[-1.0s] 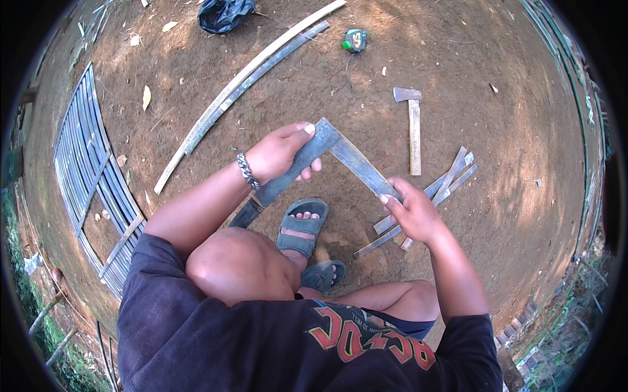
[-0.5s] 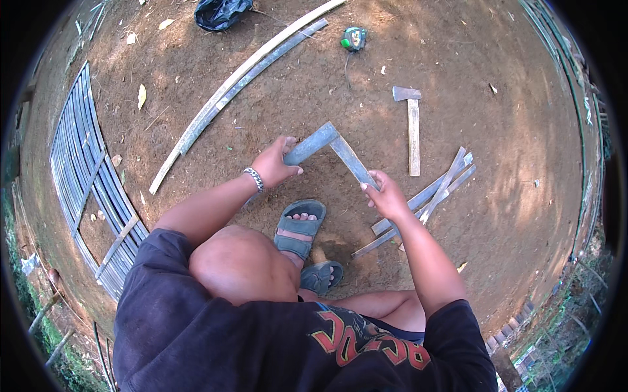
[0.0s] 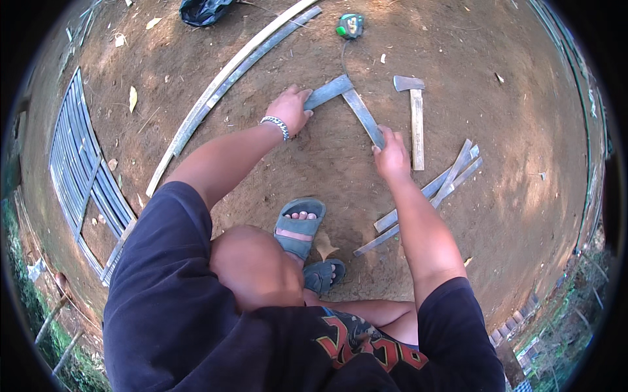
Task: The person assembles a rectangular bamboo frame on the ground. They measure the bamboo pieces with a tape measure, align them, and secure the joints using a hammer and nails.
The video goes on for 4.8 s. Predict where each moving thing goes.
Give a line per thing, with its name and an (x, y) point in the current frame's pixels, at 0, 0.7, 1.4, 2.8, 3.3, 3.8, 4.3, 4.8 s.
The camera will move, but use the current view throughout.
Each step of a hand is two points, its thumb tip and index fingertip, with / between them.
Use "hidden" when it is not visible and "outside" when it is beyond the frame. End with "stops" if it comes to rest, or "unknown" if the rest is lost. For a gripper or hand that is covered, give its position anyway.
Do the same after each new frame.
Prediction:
short wide gray bamboo slat: (430, 189) (430, 189) (430, 189) (430, 189) (430, 189) (434, 186) (445, 193) (437, 198)
left hand: (310, 113)/(310, 93) (287, 117)/(285, 109) (292, 52)/(287, 50) (334, 92)/(335, 87) (337, 79)/(334, 76) (328, 94)/(329, 90) (336, 85)/(333, 82) (342, 84)/(339, 81)
right hand: (378, 149)/(382, 128) (378, 198)/(392, 176) (363, 217)/(375, 198) (351, 208)/(362, 186) (379, 175)/(395, 158) (399, 202)/(417, 189) (403, 194)/(424, 179) (380, 174)/(401, 156)

